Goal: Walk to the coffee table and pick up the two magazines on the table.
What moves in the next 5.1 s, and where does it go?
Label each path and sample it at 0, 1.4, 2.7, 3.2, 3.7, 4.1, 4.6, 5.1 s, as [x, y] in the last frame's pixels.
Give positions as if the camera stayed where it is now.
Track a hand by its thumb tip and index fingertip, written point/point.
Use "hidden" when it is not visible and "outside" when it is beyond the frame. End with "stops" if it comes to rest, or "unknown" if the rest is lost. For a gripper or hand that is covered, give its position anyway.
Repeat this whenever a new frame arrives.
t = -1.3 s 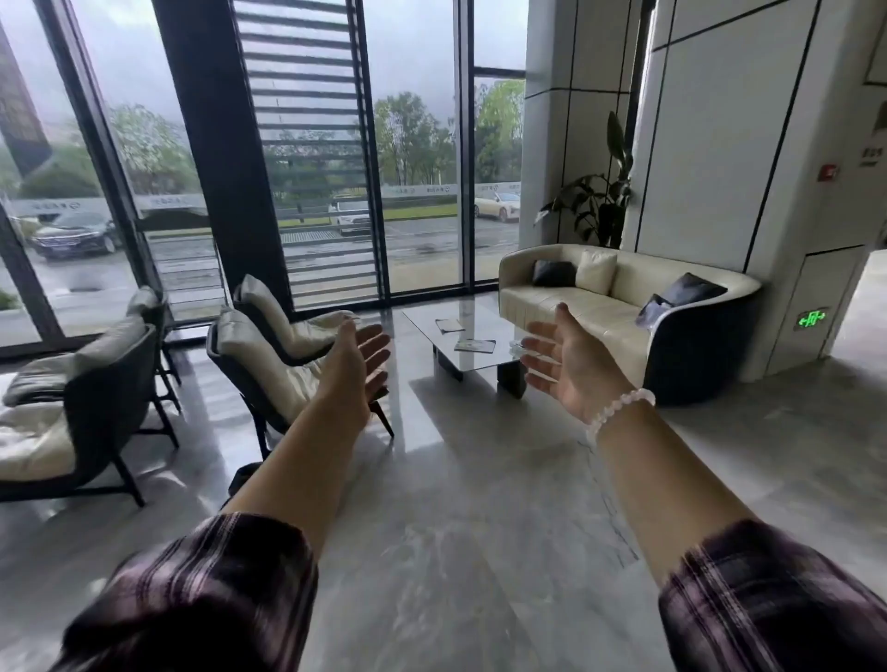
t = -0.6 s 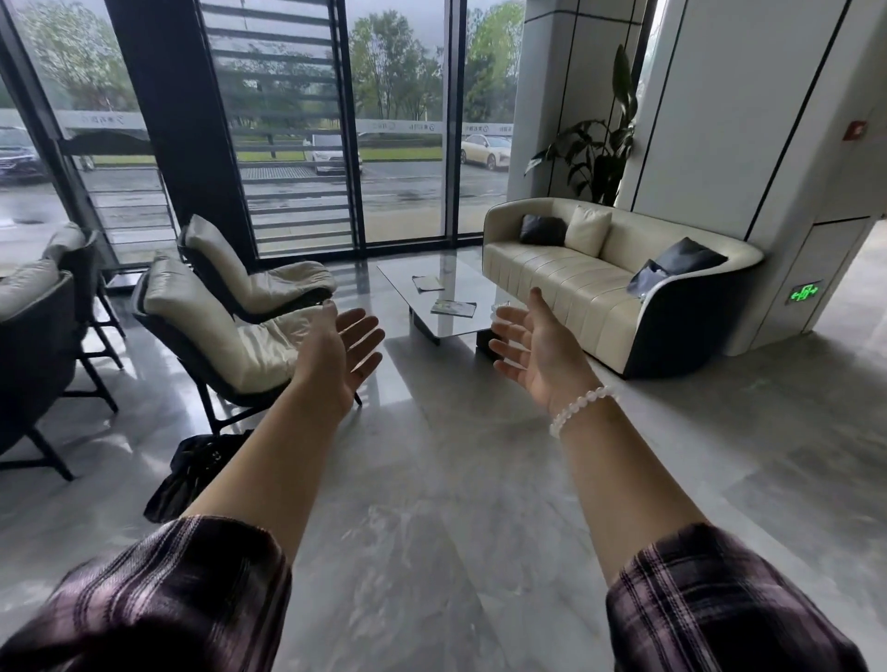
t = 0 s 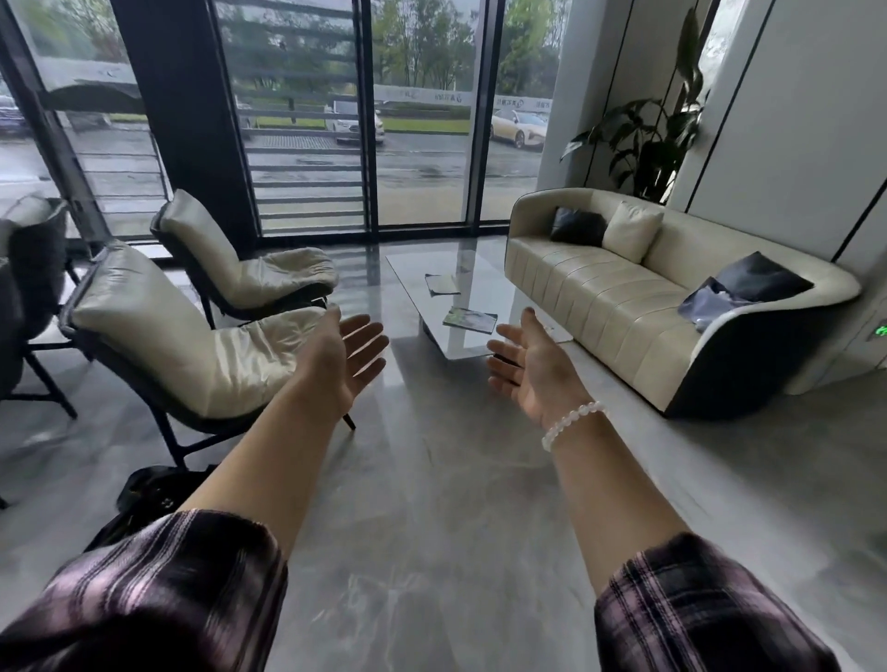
green magazine with dark blue space cover: [470, 320] [470, 320] [470, 320] [470, 319] [469, 322] [467, 315] [452, 286] [437, 269]
left hand: [337, 306]/[377, 318] [405, 183]/[414, 189] [460, 275]/[461, 280] [460, 309]/[463, 302] [457, 309]/[459, 307] [455, 301]/[459, 303] [443, 274]/[444, 276] [441, 255]/[442, 256]
right hand: [524, 309]/[492, 331] [456, 190]/[449, 199] [482, 287]/[485, 287] [478, 314]/[479, 307] [478, 314]/[478, 312] [477, 306]/[475, 306] [460, 282]/[461, 281] [447, 271]/[451, 272]

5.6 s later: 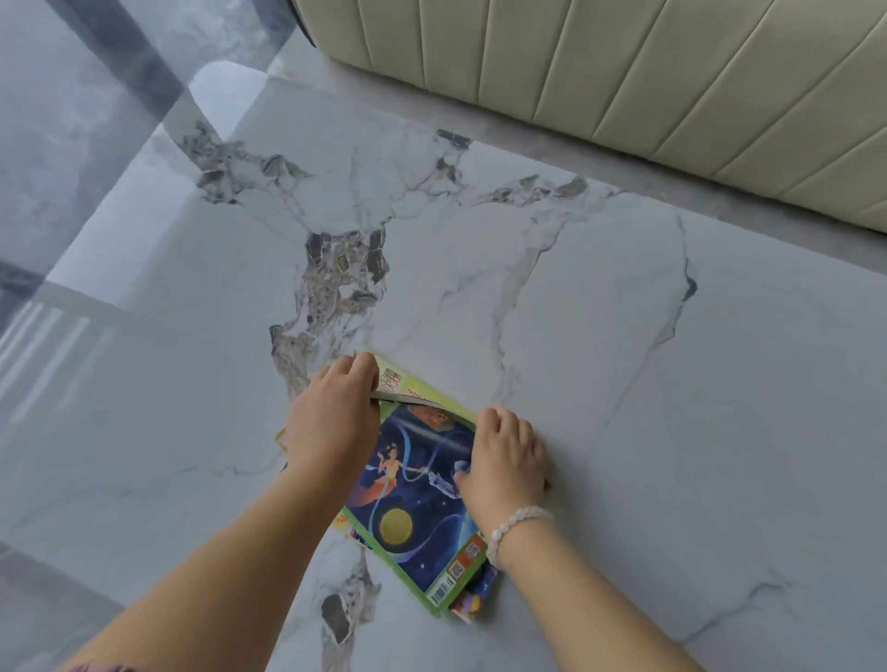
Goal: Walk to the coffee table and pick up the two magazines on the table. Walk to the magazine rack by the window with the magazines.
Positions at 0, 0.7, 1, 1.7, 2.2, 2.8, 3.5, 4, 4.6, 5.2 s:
green magazine with dark blue space cover: [416, 492] [339, 440] [52, 304] hidden hidden hidden hidden hidden hidden hidden
yellow-green magazine with guitar girl and camel covers: [402, 388] [350, 423] [79, 271] hidden hidden hidden hidden hidden hidden hidden
left hand: [357, 389]/[365, 380] [248, 357]/[264, 329] outside unknown
right hand: [463, 475]/[480, 443] [366, 397]/[364, 399] [123, 238]/[77, 232] unknown

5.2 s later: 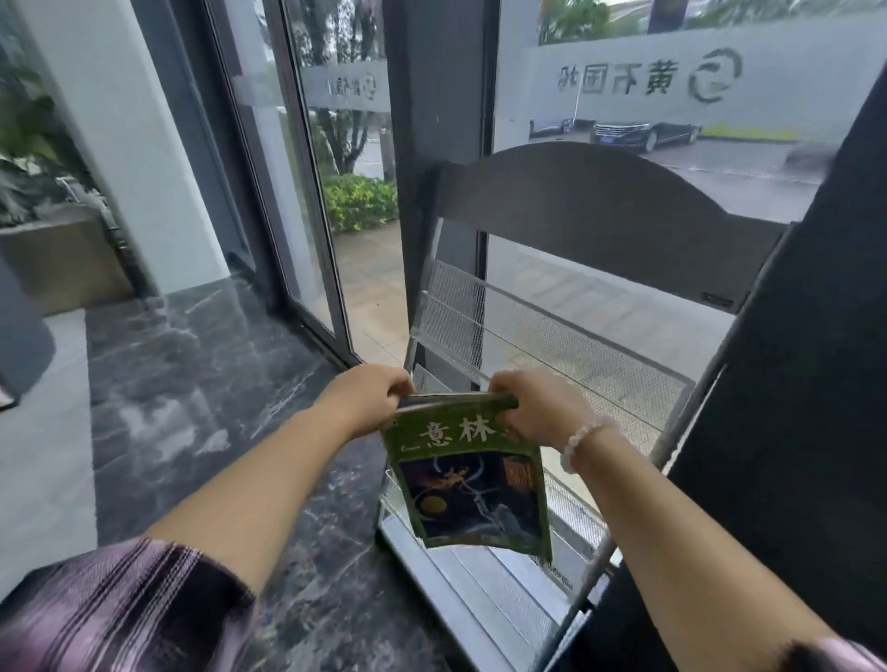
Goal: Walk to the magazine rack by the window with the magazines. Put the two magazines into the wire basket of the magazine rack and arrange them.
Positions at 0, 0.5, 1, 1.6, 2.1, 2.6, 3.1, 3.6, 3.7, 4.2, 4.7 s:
green magazine with dark blue space cover: [468, 474] [439, 360] [429, 350] [437, 379] [464, 414] [470, 438] [448, 414] [416, 382] stops
yellow-green magazine with guitar girl and camel covers: hidden hidden hidden [413, 356] [415, 366] [416, 373] [417, 367] [401, 359] [403, 356] [417, 311] [409, 334]
left hand: [400, 390]/[414, 394] [407, 316]/[418, 318] [421, 305]/[426, 311] [420, 331]/[426, 334] [407, 333]/[417, 334] [405, 335]/[415, 334] [414, 336]/[420, 340] [410, 342]/[420, 311] [405, 362]/[422, 330] [391, 326]/[411, 322] [393, 312]/[401, 314]
right hand: [495, 406]/[488, 403] [464, 323]/[460, 324] [458, 333]/[458, 334] [461, 371]/[466, 356] [496, 398]/[498, 398] [502, 430]/[504, 427] [463, 392]/[477, 376] [432, 344]/[432, 343] [430, 344]/[428, 343] [416, 302]/[419, 314] [444, 341]/[457, 313]

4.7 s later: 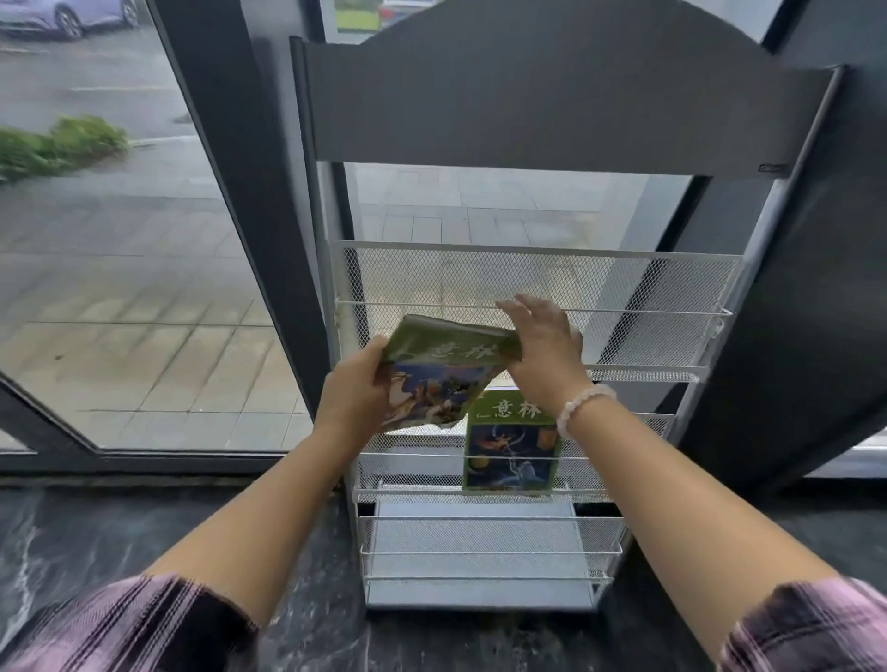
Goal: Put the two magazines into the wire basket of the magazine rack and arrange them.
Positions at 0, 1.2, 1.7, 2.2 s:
yellow-green magazine with guitar girl and camel covers: [438, 377] [418, 437] stops
left hand: [386, 361]/[393, 355] [375, 408]/[378, 403] [361, 412]/[361, 412] [370, 412]/[360, 398]
right hand: [509, 354]/[496, 305] [463, 400]/[449, 390] [462, 401]/[441, 387] [465, 395]/[448, 381]

